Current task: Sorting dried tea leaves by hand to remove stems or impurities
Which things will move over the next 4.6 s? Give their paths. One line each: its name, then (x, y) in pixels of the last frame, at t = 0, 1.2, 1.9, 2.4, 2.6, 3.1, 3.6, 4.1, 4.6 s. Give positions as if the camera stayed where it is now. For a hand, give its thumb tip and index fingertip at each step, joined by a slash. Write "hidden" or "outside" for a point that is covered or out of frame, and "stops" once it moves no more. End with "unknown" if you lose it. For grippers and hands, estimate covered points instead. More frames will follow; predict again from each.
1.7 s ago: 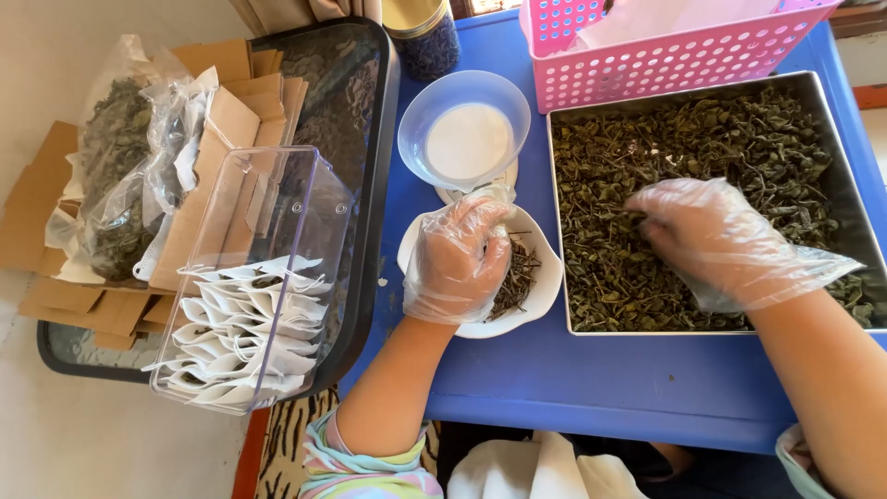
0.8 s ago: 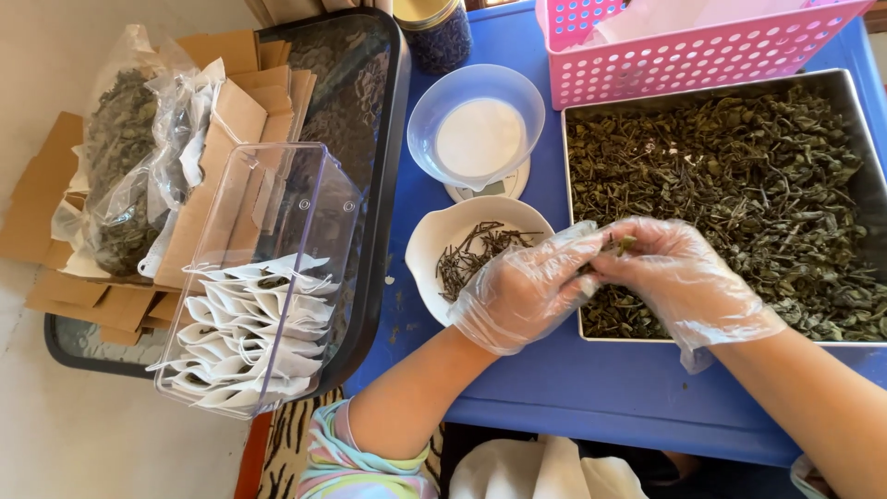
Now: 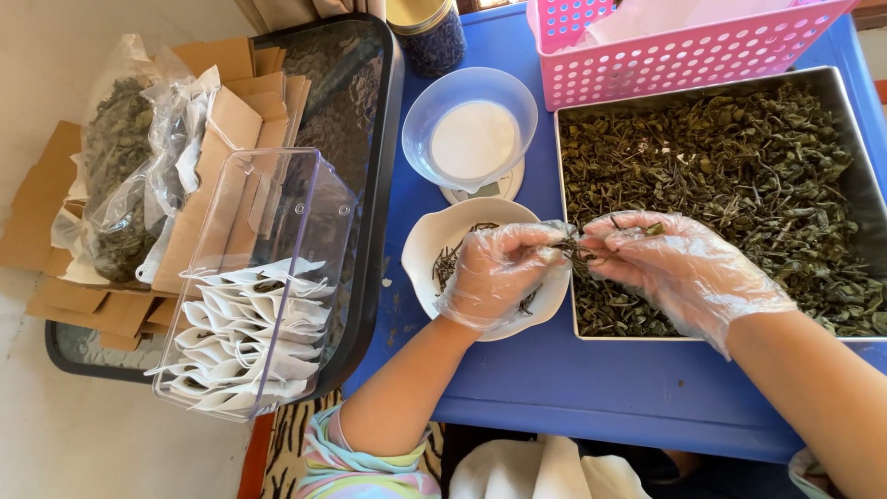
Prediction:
dried tea sprig: hidden hidden (640, 204) (644, 212) (629, 228) (594, 266) (598, 257) (589, 233) (580, 249)
left hand: (557, 255)/(558, 236) (574, 276)/(576, 259) (584, 290)/(608, 274) (571, 275)/(594, 252) (579, 276)/(596, 248) (571, 270)/(579, 265) (588, 282)/(586, 261) (519, 261)/(534, 241) (571, 262)/(577, 253)
right hand: (611, 242)/(595, 229) (664, 217)/(653, 208) (654, 220)/(635, 198) (651, 225)/(643, 203) (639, 235)/(622, 222) (604, 267)/(597, 265) (604, 256)/(608, 249) (600, 241)/(601, 241) (588, 253)/(593, 261)

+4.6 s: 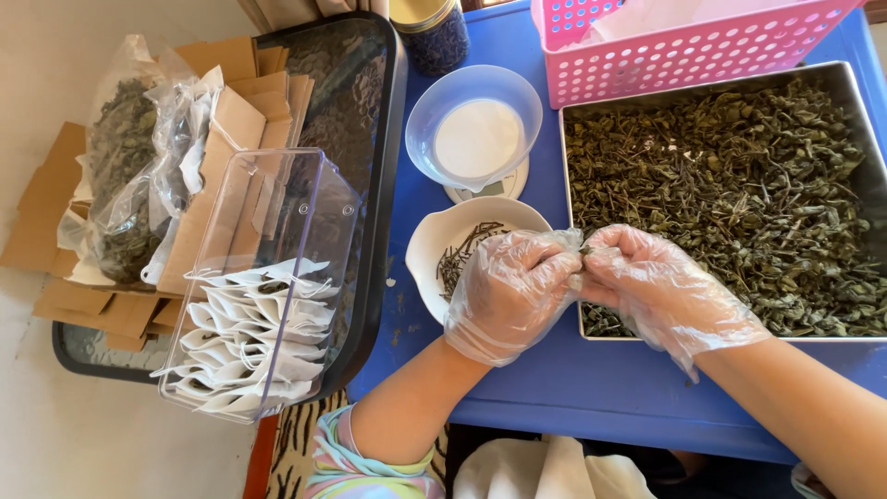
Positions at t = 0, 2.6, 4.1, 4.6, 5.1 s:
left hand: (574, 263)/(580, 254) (573, 252)/(630, 245) (496, 213)/(500, 231) (529, 213)/(542, 202) (540, 216)/(551, 205)
right hand: (592, 254)/(596, 262) (665, 164)/(651, 151) (649, 206)/(638, 191) (702, 170)/(675, 151) (656, 192)/(635, 176)

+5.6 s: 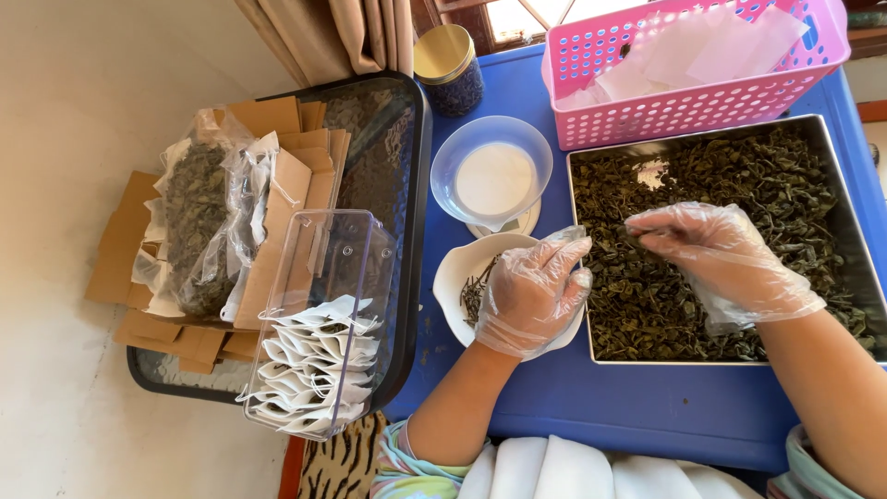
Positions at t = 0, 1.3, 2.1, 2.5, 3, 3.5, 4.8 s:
left hand: (580, 267)/(589, 242) (527, 287)/(533, 272) (564, 275)/(579, 277) (573, 278)/(594, 271) (572, 279)/(595, 271) (573, 276)/(593, 272) (507, 283)/(507, 283)
right hand: (645, 244)/(631, 224) (654, 250)/(644, 237) (655, 261)/(645, 258) (662, 236)/(650, 222) (667, 237)/(660, 242) (659, 316)/(644, 292) (705, 238)/(693, 220)

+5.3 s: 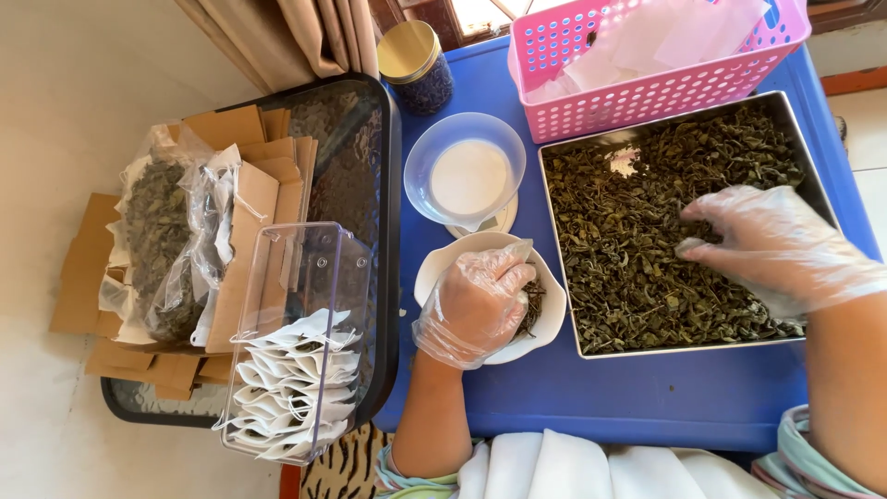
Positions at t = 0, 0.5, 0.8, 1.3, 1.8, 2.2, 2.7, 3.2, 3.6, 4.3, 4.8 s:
dried tea sprig: hidden (656, 226) (613, 244) (591, 266) (593, 266) (588, 275) (591, 275) stops
left hand: (515, 283)/(530, 273) (543, 278)/(553, 262) (591, 290)/(596, 258) (584, 285)/(592, 270) (582, 287)/(582, 278) (584, 288)/(583, 283) (586, 293)/(580, 282) (586, 291)/(583, 282) (577, 289)/(580, 280) (588, 295)/(585, 284) (581, 293)/(582, 286)
right hand: (685, 246)/(684, 212) (664, 234)/(658, 218) (629, 249)/(623, 237) (600, 264)/(596, 259) (619, 235)/(623, 231) (600, 267)/(584, 246) (615, 245)/(607, 231) (602, 259)/(602, 265) (618, 241)/(618, 245) (597, 275)/(580, 255) (613, 257)/(602, 254)

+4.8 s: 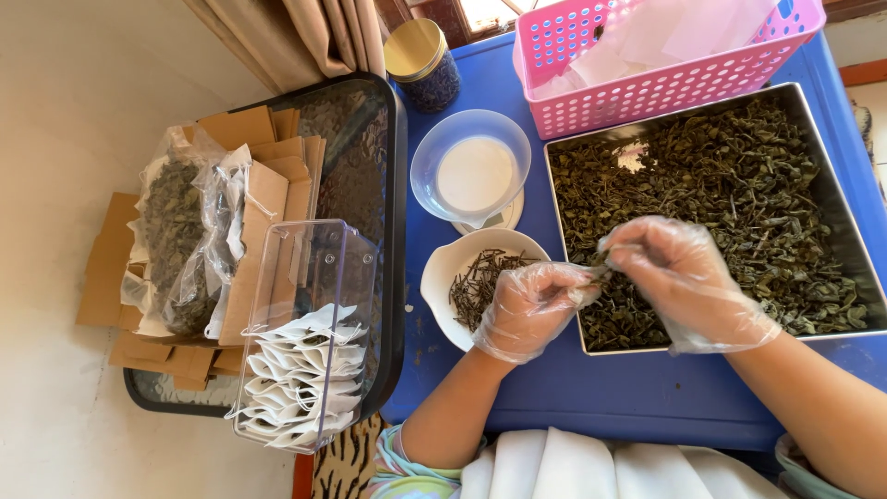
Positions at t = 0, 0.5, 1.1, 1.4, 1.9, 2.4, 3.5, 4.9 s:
dried tea sprig: hidden hidden (621, 249) (606, 251) (608, 258) (607, 275) (601, 256) (599, 277)
left hand: (584, 291)/(585, 284) (498, 283)/(499, 290) (522, 263)/(528, 258) (581, 288)/(579, 246) (586, 285)/(594, 275) (591, 289)/(600, 267) (582, 281)/(592, 265) (583, 285)/(587, 273)
right hand: (617, 254)/(606, 252) (661, 243)/(634, 233) (630, 252)/(619, 241) (620, 254)/(612, 244) (624, 255)/(618, 248) (617, 272)/(599, 259) (625, 252)/(622, 245) (614, 277)/(614, 272)

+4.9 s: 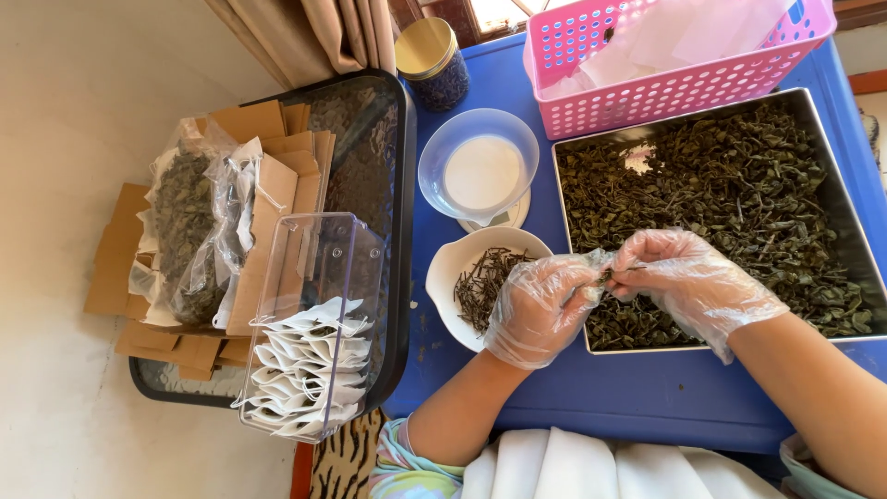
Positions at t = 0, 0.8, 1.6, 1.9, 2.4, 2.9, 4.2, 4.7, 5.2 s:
left hand: (589, 283)/(594, 271) (602, 302)/(613, 261) (515, 296)/(511, 285) (579, 312)/(589, 293) (629, 340)/(614, 344) (630, 334)/(612, 343) (613, 303)/(627, 282) (605, 293)/(605, 291) (601, 290)/(603, 284)
right hand: (620, 276)/(620, 272) (670, 222)/(678, 215) (549, 305)/(533, 287) (597, 268)/(585, 263) (761, 162)/(752, 153) (709, 242)/(688, 220) (661, 235)/(649, 220) (659, 249)/(640, 220) (674, 232)/(652, 207)

